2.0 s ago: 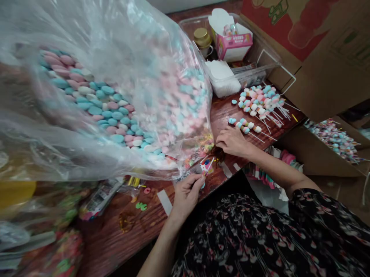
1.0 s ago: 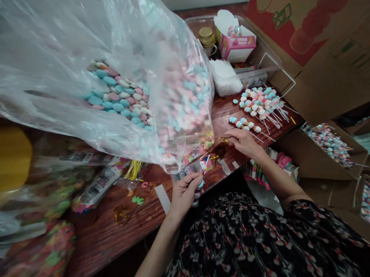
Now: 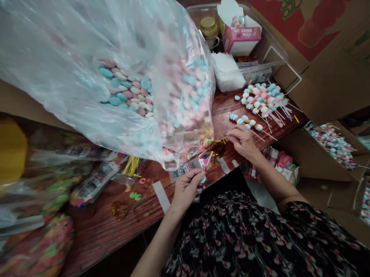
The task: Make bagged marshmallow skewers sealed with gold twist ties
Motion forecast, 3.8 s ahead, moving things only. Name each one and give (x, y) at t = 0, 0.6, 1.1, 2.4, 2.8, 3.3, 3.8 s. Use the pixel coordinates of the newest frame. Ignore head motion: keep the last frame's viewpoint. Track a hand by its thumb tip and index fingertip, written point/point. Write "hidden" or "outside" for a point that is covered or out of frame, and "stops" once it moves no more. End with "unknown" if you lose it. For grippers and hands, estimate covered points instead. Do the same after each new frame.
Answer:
bagged marshmallow skewer: (201, 183) (200, 184) (198, 183) (194, 186) (201, 183) (199, 194) (198, 192)
gold twist tie: hidden hidden hidden (223, 138) (206, 167) (206, 181) (204, 176)
left hand: (205, 173)/(206, 175) (204, 174)/(205, 174) (202, 173)/(202, 174) (196, 175)/(197, 175) (206, 170)/(206, 171) (204, 177)/(208, 175) (203, 178)/(205, 186)
right hand: (229, 135)/(226, 138) (225, 139)/(224, 141) (228, 138)/(222, 138) (228, 137)/(227, 141) (216, 168)/(210, 169) (209, 178)/(195, 179) (207, 177)/(198, 176)

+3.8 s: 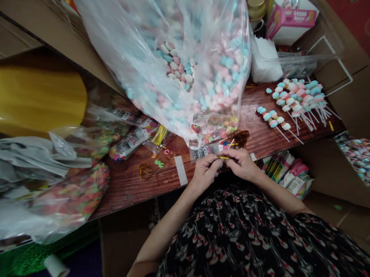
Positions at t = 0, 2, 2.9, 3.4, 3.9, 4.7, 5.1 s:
bagged marshmallow skewer: (216, 172) (216, 197) (216, 154) (217, 148) (207, 161) (147, 241) hidden
gold twist tie: (223, 158) hidden (227, 141) (218, 146) (209, 151) hidden hidden
left hand: (222, 160)/(223, 168) (229, 202)/(227, 198) (215, 177)/(216, 164) (223, 156)/(224, 159) (212, 169)/(211, 152) (148, 239)/(148, 243) (217, 165)/(221, 162)
right hand: (226, 161)/(217, 158) (228, 193)/(224, 191) (233, 146)/(229, 151) (226, 164)/(220, 167) (209, 154)/(215, 160) (220, 173)/(217, 176) (233, 167)/(229, 167)

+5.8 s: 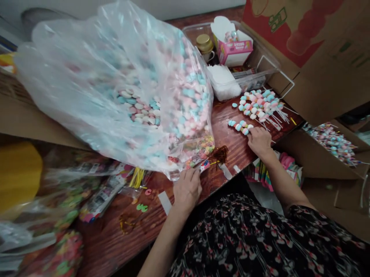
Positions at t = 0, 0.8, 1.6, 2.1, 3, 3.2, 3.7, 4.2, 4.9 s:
marshmallow skewer: (238, 127) hidden (247, 145) (247, 142) (222, 174) (221, 176) (220, 178) (212, 177) (210, 179)
small clear printed bag: (197, 168) (198, 172) (199, 175) (199, 176) (198, 177) (198, 178) (199, 177) (198, 179) (203, 178)
left hand: (196, 178)/(200, 172) (199, 181)/(200, 179) (196, 182)/(198, 181) (194, 183)/(197, 181) (194, 182)/(193, 185) (194, 182)/(193, 185) (194, 183)/(194, 185) (194, 183)/(194, 185) (203, 184)/(204, 174)

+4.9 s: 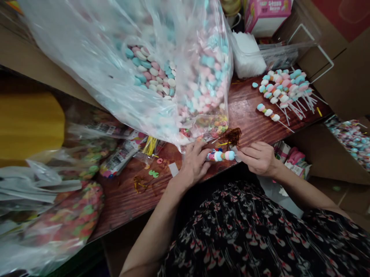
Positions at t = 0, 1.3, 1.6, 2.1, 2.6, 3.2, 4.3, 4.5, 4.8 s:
marshmallow skewer: (220, 156) (219, 163) (215, 162) (214, 167) (204, 176) (215, 179) (206, 195) (206, 196) (206, 191)
small clear printed bag: (210, 156) (217, 164) (214, 163) (213, 168) (204, 176) (215, 179) (206, 195) (206, 196) (206, 191)
left hand: (211, 161)/(213, 151) (224, 172)/(221, 165) (210, 168)/(210, 164) (218, 171)/(212, 173) (207, 162)/(208, 161) (210, 162)/(216, 166) (216, 179)/(215, 188) (222, 182)/(220, 188) (222, 178)/(223, 183)
right hand: (244, 157)/(237, 156) (237, 153)/(233, 156) (243, 153)/(242, 158) (232, 162)/(231, 165) (215, 153)/(213, 154) (214, 157)/(209, 159) (220, 177)/(215, 174) (223, 178)/(226, 180) (221, 173)/(225, 176)

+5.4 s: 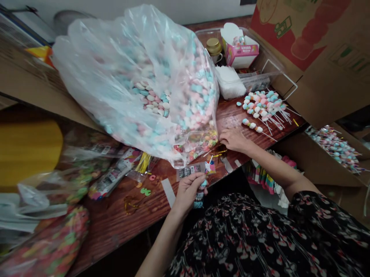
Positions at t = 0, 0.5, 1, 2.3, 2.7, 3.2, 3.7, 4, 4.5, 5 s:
marshmallow skewer: (201, 192) (199, 187) (204, 180) (199, 179) (195, 207) (190, 216) (192, 171) (193, 154) (177, 192) hidden
small clear printed bag: (201, 192) (199, 187) (204, 180) (199, 179) (195, 207) (190, 216) (192, 171) (193, 154) (177, 192) hidden
gold twist tie: hidden (219, 142) (207, 151) (204, 171) (204, 186) hidden hidden hidden (182, 182) hidden
left hand: (205, 176)/(206, 179) (204, 169)/(205, 171) (207, 163)/(208, 165) (202, 171)/(206, 172) (208, 192)/(209, 196) (209, 219)/(206, 216) (198, 189)/(197, 185) (205, 179)/(207, 174) (181, 201)/(180, 190) (165, 233)/(169, 229)
right hand: (221, 141)/(222, 142) (227, 137)/(223, 140) (218, 153)/(210, 152) (203, 175)/(207, 174) (214, 189)/(211, 193) (212, 207)/(211, 205) (201, 174)/(204, 176) (193, 168)/(199, 174) (185, 185)/(182, 187) (260, 135)/(261, 132)

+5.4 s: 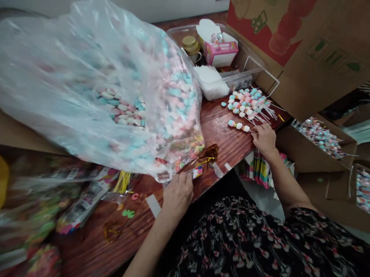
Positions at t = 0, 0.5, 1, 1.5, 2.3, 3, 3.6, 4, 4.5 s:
marshmallow skewer: (239, 125) (239, 125) (224, 141) (217, 151) (209, 175) (194, 178) (189, 182) (189, 181) (191, 185)
left hand: (189, 182)/(192, 177) (188, 186)/(193, 179) (190, 182)/(192, 175) (187, 184)/(190, 180) (185, 182)/(184, 184) (187, 184)/(186, 184) (185, 184)/(186, 186) stops
right hand: (253, 133)/(253, 130) (255, 131)/(253, 132) (245, 145)/(243, 145) (238, 152)/(236, 153) (236, 168)/(231, 169) (228, 167)/(221, 170) (224, 169)/(218, 172) (222, 175)/(214, 176) (226, 178)/(219, 181)

